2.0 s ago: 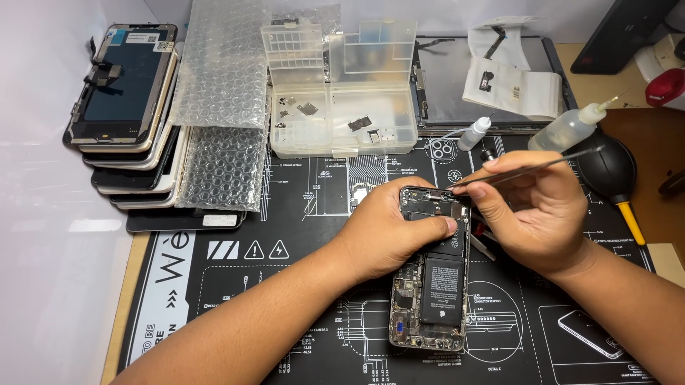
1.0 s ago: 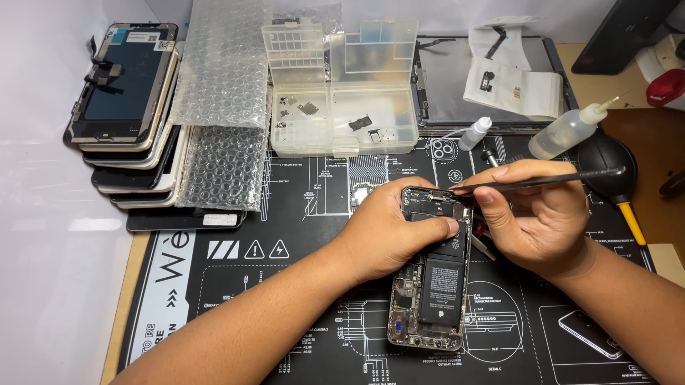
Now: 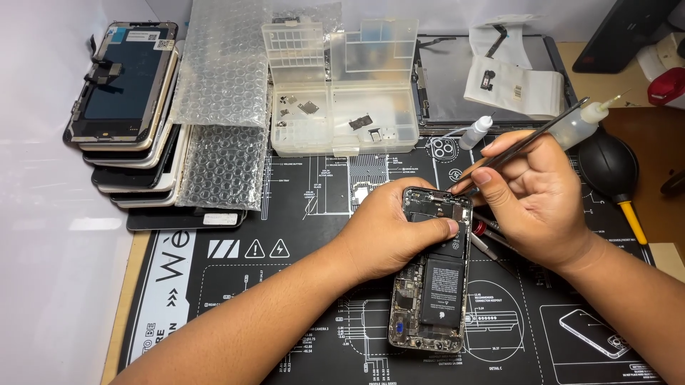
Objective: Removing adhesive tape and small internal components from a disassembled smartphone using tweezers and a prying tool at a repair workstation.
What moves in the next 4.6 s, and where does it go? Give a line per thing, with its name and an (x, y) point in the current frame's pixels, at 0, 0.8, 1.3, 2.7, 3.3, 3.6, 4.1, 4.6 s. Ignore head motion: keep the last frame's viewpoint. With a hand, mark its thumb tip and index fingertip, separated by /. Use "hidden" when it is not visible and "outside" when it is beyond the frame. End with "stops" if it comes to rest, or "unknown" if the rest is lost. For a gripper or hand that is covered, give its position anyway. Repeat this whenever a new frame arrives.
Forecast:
black tweezers: (519, 145) (514, 145) (512, 150) (515, 147) (534, 159) (553, 174) (548, 174) (522, 166)
right hand: (479, 173)/(490, 155) (477, 175)/(483, 149) (474, 184)/(479, 142) (478, 180)/(486, 131) (483, 182)/(501, 152) (493, 180)/(519, 170) (485, 181)/(505, 174) (470, 185)/(490, 169)

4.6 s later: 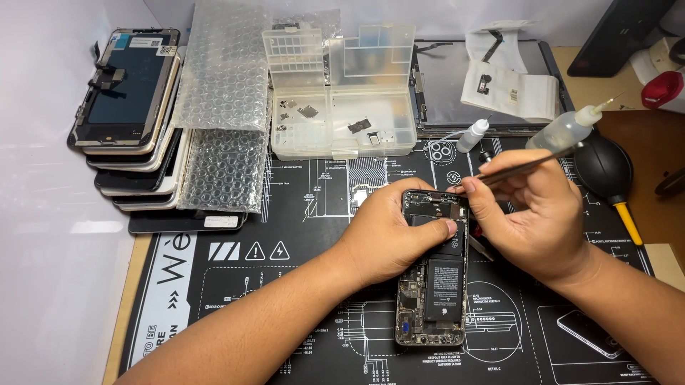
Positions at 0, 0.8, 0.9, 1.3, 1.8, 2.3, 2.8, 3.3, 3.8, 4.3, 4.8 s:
black tweezers: (517, 168) (505, 160) (505, 155) (503, 146) (523, 180) (513, 185) (526, 190) (506, 187) (493, 147) (523, 164) (526, 180)
right hand: (467, 187)/(486, 171) (467, 188)/(474, 164) (468, 184)/(475, 164) (468, 181)/(471, 150) (479, 191)/(498, 171) (481, 190)/(496, 167) (473, 198)/(490, 183) (464, 197)/(474, 183) (462, 184)/(462, 147) (475, 187)/(486, 157) (470, 193)/(488, 180)

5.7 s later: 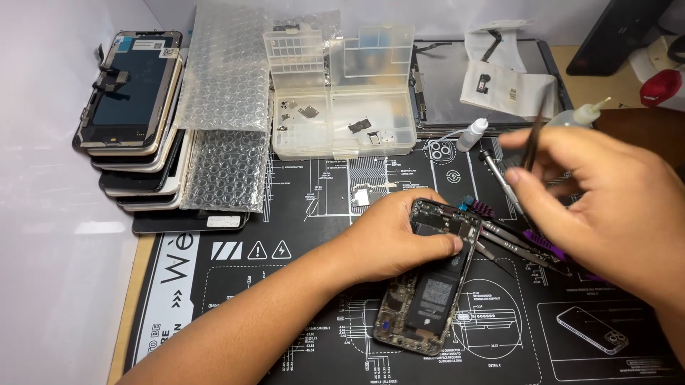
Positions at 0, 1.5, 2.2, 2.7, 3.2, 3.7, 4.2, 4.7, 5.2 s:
opened smartphone with exposed battery: (428, 277) (386, 283) (383, 288) stops
black tweezers: (532, 144) (506, 226) (485, 247) (489, 257) (492, 289) (498, 283) (501, 270) (500, 280) (488, 302)
left hand: (458, 245)/(451, 228) (438, 288)/(387, 254) (435, 280)/(371, 239) (436, 280)/(368, 228) stops
right hand: (517, 175)/(505, 151) (466, 237)/(461, 221) (446, 252)/(450, 244) (449, 261)/(455, 252) (451, 283)/(456, 274) (452, 282)/(463, 275) (455, 278)/(462, 269) (452, 277)/(462, 271) (450, 287)/(454, 276)

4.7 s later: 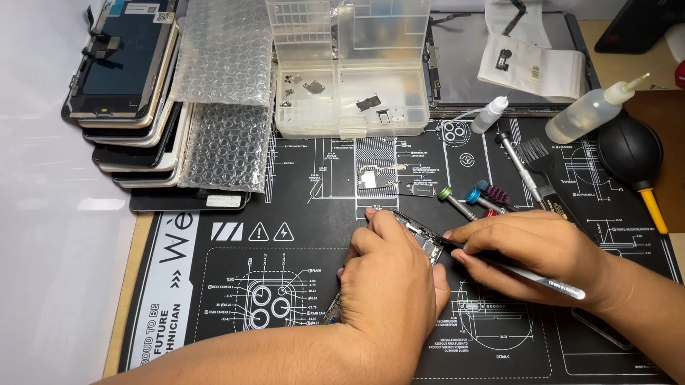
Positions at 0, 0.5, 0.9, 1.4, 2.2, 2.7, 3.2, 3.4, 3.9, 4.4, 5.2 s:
opened smartphone with exposed battery: (386, 275) (387, 275) (386, 274) (375, 281) (405, 288) (402, 291) (399, 294) stops
black tweezers: (511, 267) (497, 290) (496, 294) (532, 242) (516, 226) (537, 231) (556, 217) (566, 201) (498, 206) (506, 194) (475, 197)
left hand: (441, 264)/(371, 210) (440, 262)/(369, 208) (440, 261)/(375, 213) (430, 289)/(401, 240) (446, 267)/(382, 195) (446, 228)/(446, 231) (458, 194)/(452, 207) (474, 200)/(458, 194) (396, 206)/(395, 203) (388, 209)/(393, 211) (405, 208)/(396, 211)
right hand: (460, 264)/(470, 257) (457, 273)/(462, 262) (464, 280)/(460, 263) (469, 242)/(495, 206) (468, 237)/(492, 189) (480, 235)/(523, 183) (488, 217)/(515, 180) (500, 208)/(504, 186) (461, 227)/(466, 210) (478, 208)/(480, 200) (443, 219)/(452, 200)

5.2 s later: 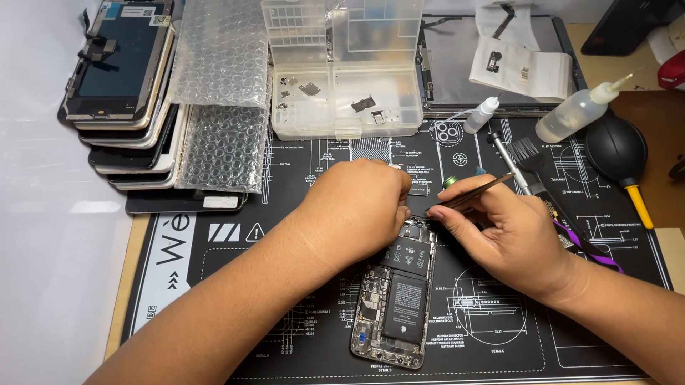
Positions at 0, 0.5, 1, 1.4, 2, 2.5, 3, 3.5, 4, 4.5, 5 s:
black tweezers: (469, 195) (459, 204) (451, 174) (450, 178) (447, 171) (449, 188) (460, 206) (452, 210) (448, 172) (448, 170) (451, 176)
left hand: (400, 207)/(392, 210) (400, 209)/(393, 207) (401, 210)/(395, 205) (400, 211)/(396, 205) (397, 210)/(396, 207) (398, 208)/(396, 207) (401, 210)/(398, 205) (399, 209)/(395, 207) (395, 204)/(397, 207) (398, 206)/(398, 208) (389, 218)/(405, 217)
right hand: (439, 216)/(447, 198) (431, 224)/(438, 203) (429, 203)/(430, 191) (428, 209)/(430, 192) (426, 205)/(429, 190) (430, 216)/(433, 195) (440, 222)/(440, 207) (433, 227)/(432, 211) (434, 195)/(429, 189) (433, 194)/(428, 189) (437, 199)/(432, 189)

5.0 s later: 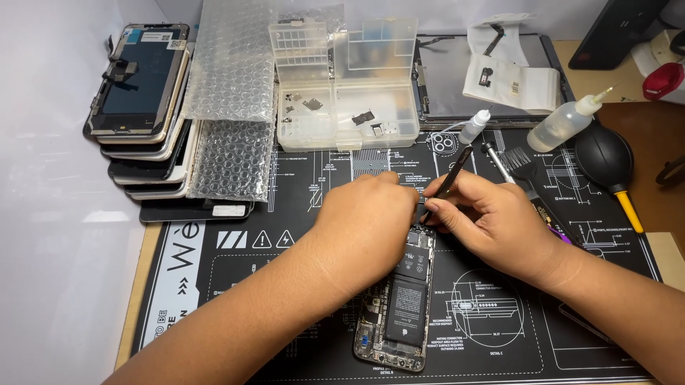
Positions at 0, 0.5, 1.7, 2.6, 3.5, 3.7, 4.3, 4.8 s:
black tweezers: (446, 184) (450, 186) (449, 191) (443, 188) (448, 202) (456, 210) (443, 181) (442, 182)
left hand: (389, 225)/(404, 225) (393, 224)/(401, 235) (391, 221)/(397, 239) (396, 220)/(400, 233) (400, 217)/(405, 225) stops
right hand: (434, 206)/(429, 196) (436, 208)/(431, 198) (435, 219)/(429, 196) (433, 217)/(425, 197) (432, 227)/(428, 205) (434, 231)/(430, 214) (432, 212)/(422, 195) (430, 215)/(423, 197)

